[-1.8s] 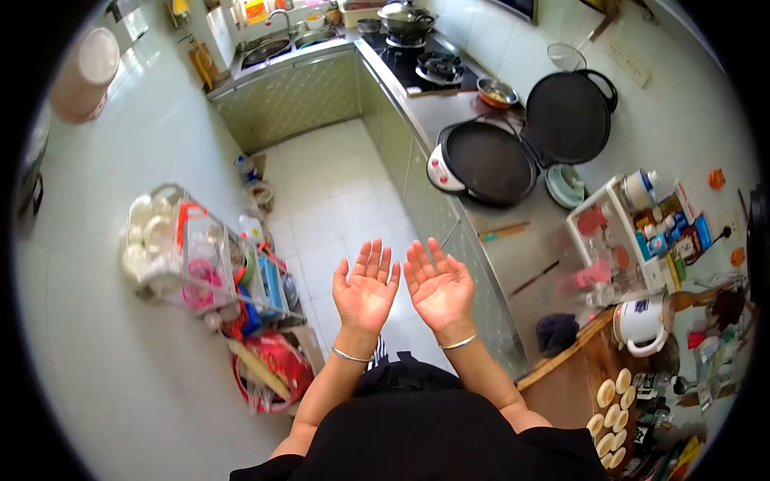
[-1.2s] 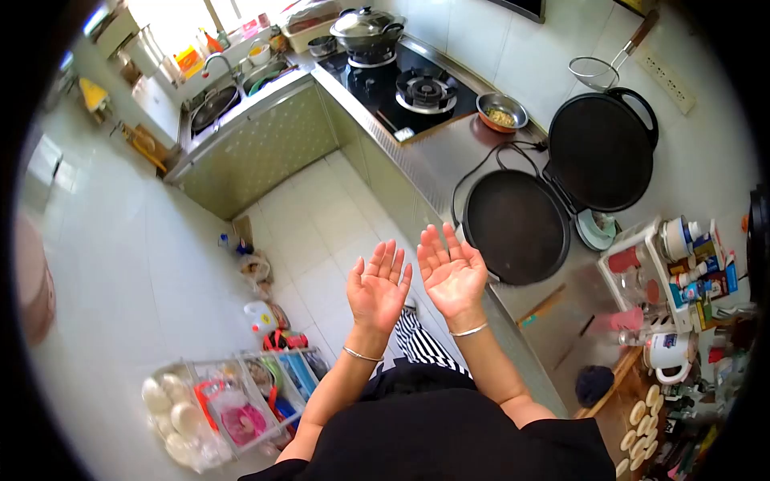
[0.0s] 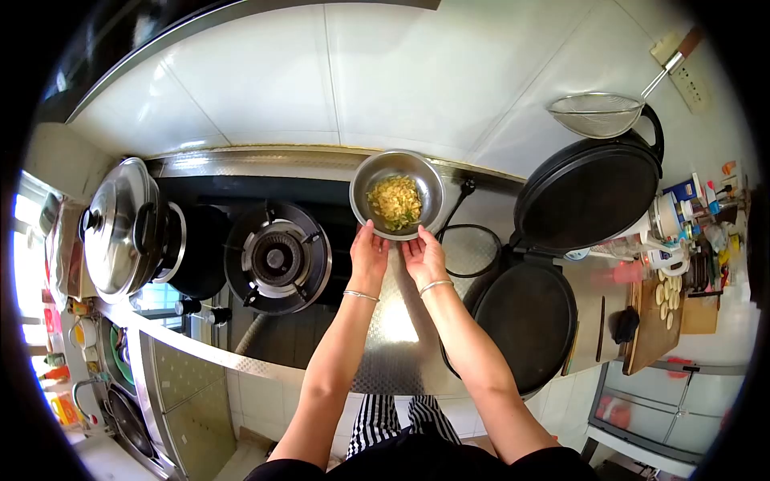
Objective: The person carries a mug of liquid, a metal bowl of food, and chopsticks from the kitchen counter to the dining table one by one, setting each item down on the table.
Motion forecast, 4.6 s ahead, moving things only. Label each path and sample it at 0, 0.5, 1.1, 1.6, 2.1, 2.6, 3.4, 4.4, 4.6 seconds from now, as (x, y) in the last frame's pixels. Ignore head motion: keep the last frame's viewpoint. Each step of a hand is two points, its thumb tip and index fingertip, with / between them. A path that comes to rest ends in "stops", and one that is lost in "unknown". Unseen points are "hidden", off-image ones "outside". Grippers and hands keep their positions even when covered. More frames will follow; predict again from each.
metal bowl of yellow food: (397, 196) (407, 242) (586, 423) (622, 445) (645, 439) (645, 455) (643, 473) outside outside
left hand: (368, 221)/(370, 221) (382, 285)/(375, 289) (549, 455)/(556, 445) (607, 456)/(609, 445) (645, 430)/(641, 431) (652, 443)/(646, 445) (650, 461)/(646, 463) outside outside
right hand: (421, 226)/(420, 227) (441, 285)/(445, 283) (588, 446)/(587, 445) (611, 466)/(610, 465) (634, 460)/(634, 458) (633, 470)/(633, 469) outside outside outside

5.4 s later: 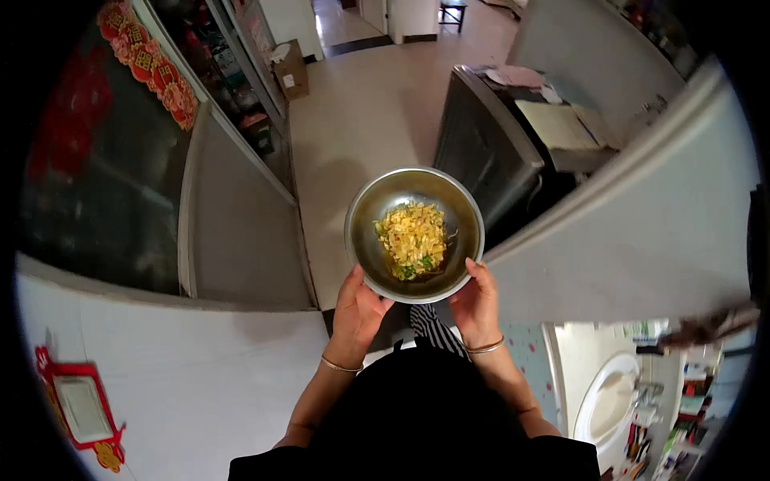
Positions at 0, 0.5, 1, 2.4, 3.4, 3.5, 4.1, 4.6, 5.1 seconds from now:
metal bowl of yellow food: (415, 234) (355, 66) (359, 8) outside outside outside stops
left hand: (357, 266)/(375, 249) (322, 93)/(338, 94) (332, 23)/(342, 27) outside outside outside outside outside outside
right hand: (468, 262)/(464, 258) (401, 80)/(400, 80) (389, 19)/(385, 20) outside outside outside outside stops

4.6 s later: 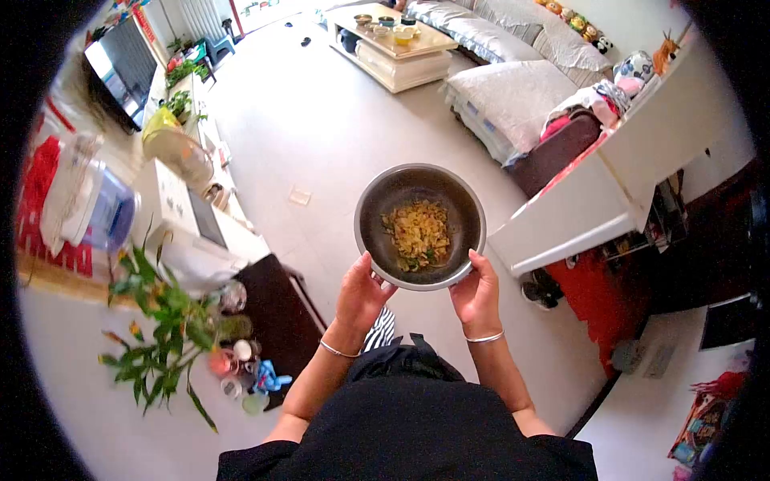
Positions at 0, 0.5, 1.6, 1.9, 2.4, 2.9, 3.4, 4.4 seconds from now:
metal bowl of yellow food: (420, 227) (417, 86) (423, 10) (430, 8) (432, 8) (437, 18) (437, 29) (437, 30)
left hand: (364, 255)/(379, 244) (381, 96)/(391, 94) (405, 9)/(410, 11) (415, 8)/(415, 8) (422, 9)/(421, 9) (430, 19)/(428, 19) (431, 30)/(430, 31) (404, 5)/(407, 7)
right hand: (474, 253)/(465, 243) (455, 99)/(449, 98) (441, 15)/(439, 17) (445, 14)/(444, 15) (446, 12)/(445, 13) (449, 22)/(449, 23) (448, 33)/(448, 33) (423, 7)/(419, 6)

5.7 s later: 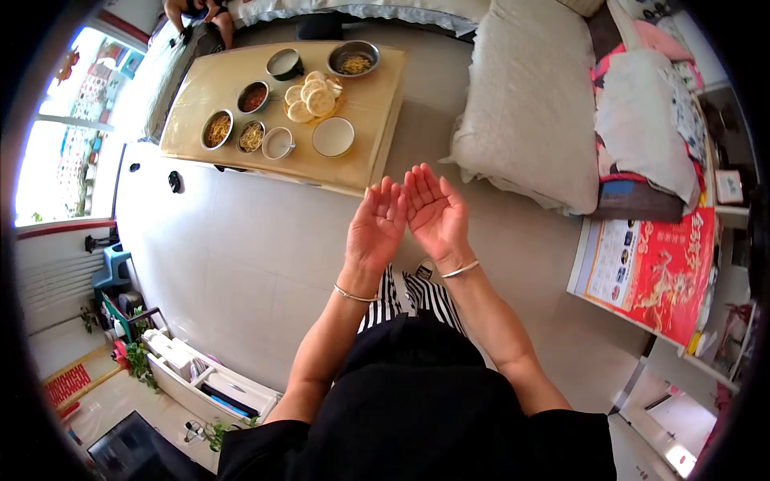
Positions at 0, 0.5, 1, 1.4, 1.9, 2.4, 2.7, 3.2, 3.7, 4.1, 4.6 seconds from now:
left hand: (366, 193)/(374, 187) (473, 304)/(475, 302) (551, 442)/(556, 437) outside/(564, 480) (602, 471)/(597, 477) (606, 478)/outside outside outside outside outside outside
right hand: (441, 181)/(426, 168) (510, 324)/(509, 314) (547, 455)/(553, 453) outside outside outside outside outside outside outside outside

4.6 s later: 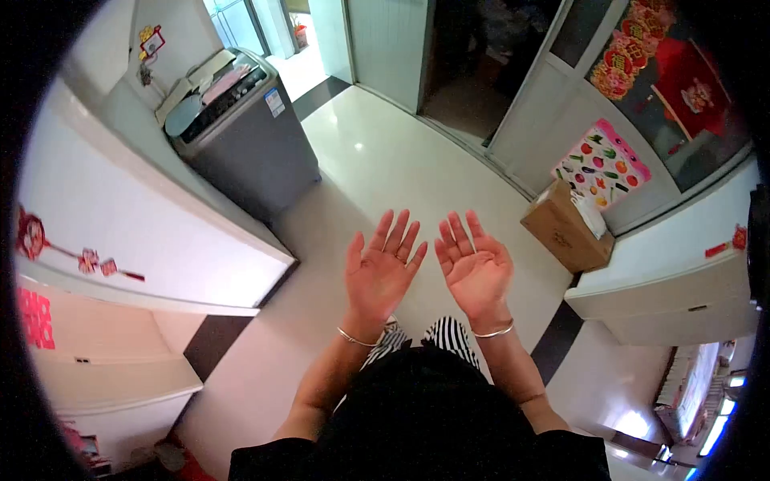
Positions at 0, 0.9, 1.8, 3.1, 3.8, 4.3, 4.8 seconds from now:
left hand: (359, 232)/(392, 213) (327, 37)/(339, 34) outside outside outside outside outside
right hand: (487, 238)/(467, 214) (378, 23)/(368, 24) outside outside outside outside outside

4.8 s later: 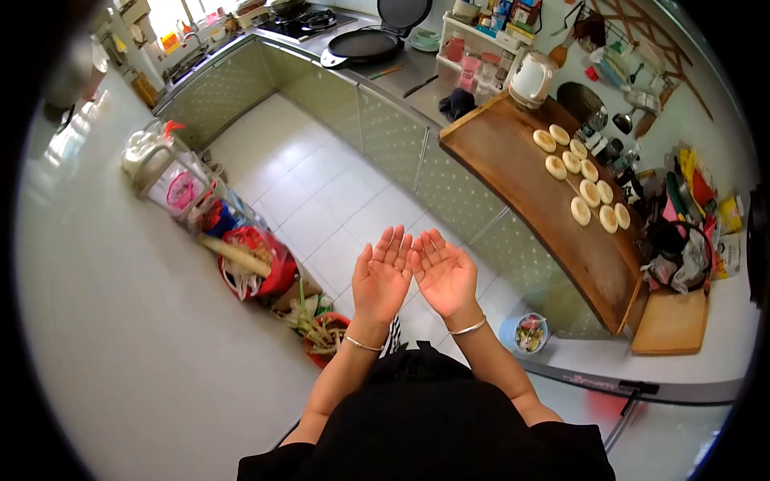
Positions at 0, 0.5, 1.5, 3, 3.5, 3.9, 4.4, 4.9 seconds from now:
bunch of wooden chopsticks with teal ends: (385, 72) (385, 72) (388, 73) (416, 82) (407, 72) (417, 62) (460, 110) (496, 257)
pair of dark chopsticks: (420, 87) (420, 87) (420, 87) (421, 86) (417, 78) (428, 68) (465, 134) (473, 299)
left hand: (367, 246)/(390, 229) (362, 107)/(375, 102) (377, 74)/(374, 71) (412, 82)/(411, 85) (407, 73)/(408, 75) (415, 58)/(419, 61) (454, 101)/(464, 110) (489, 249)/(497, 266)
right hand: (450, 245)/(434, 232) (413, 105)/(403, 100) (394, 64)/(389, 74) (421, 81)/(422, 86) (411, 75)/(410, 75) (420, 59)/(423, 62) (454, 119)/(461, 123) (467, 276)/(478, 288)

